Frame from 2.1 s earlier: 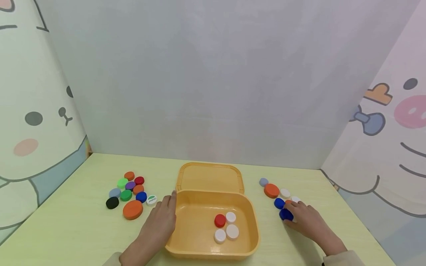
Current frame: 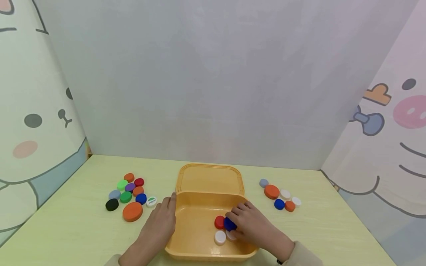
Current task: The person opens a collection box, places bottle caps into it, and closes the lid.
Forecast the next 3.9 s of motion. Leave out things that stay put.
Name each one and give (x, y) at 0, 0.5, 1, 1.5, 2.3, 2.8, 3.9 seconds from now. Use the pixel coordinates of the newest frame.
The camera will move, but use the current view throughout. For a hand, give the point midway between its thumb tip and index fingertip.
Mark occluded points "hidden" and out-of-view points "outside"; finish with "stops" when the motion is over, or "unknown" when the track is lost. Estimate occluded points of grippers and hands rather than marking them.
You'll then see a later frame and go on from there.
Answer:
small blue bottle cap: (280, 204) (280, 204) hidden hidden (280, 204) (280, 203) (260, 198)
right hand: (229, 230) (231, 225) (245, 207) (266, 199) (282, 206) (284, 210) (264, 204)

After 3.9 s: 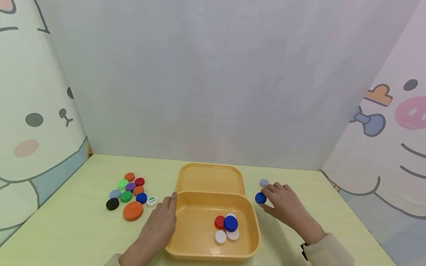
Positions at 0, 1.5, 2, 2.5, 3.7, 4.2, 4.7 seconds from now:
small blue bottle cap: (260, 198) (213, 226) stops
right hand: (264, 204) (213, 231) (211, 232) (213, 232) (252, 193) (267, 192) (274, 195)

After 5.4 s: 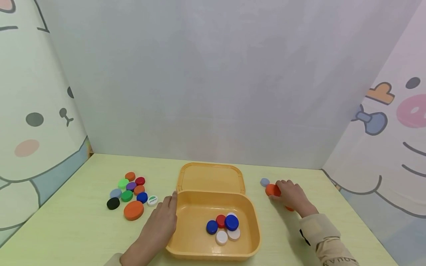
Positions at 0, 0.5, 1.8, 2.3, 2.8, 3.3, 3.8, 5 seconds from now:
large orange bottle cap: (273, 191) (272, 190) (248, 205) (239, 222) (236, 231) (235, 237) (234, 241) (237, 244)
right hand: (276, 196) (275, 194) (249, 212) (240, 229) (237, 236) (235, 242) (234, 246) (259, 204)

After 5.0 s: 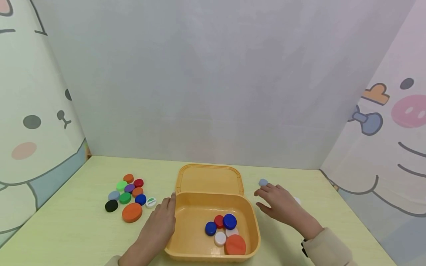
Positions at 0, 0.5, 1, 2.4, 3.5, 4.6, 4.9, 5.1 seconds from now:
small orange bottle cap: hidden hidden (289, 205) (281, 201) (245, 205) (241, 217) stops
right hand: (258, 205) (279, 201) (289, 206) (284, 206) (247, 211) (241, 223) stops

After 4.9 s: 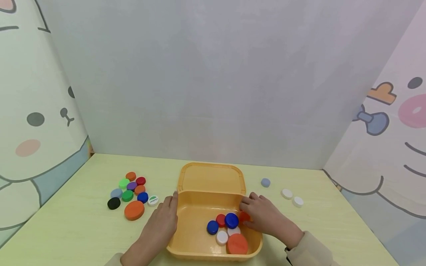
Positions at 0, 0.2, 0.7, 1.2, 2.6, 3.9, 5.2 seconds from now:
pale blue translucent bottle cap: (266, 183) (266, 183) (266, 183) hidden (266, 182) (264, 184) (244, 218)
right hand: (243, 222) (243, 220) (247, 209) (256, 196) (270, 185) (268, 189) (246, 224)

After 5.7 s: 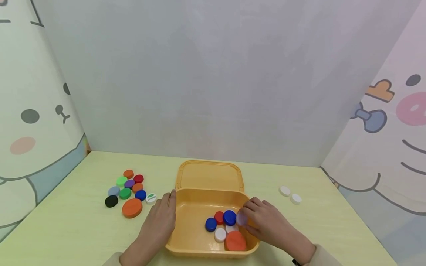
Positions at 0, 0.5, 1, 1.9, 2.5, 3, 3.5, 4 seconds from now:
right hand: (243, 226) (241, 229) (242, 230) (261, 200) (284, 195) (289, 195) stops

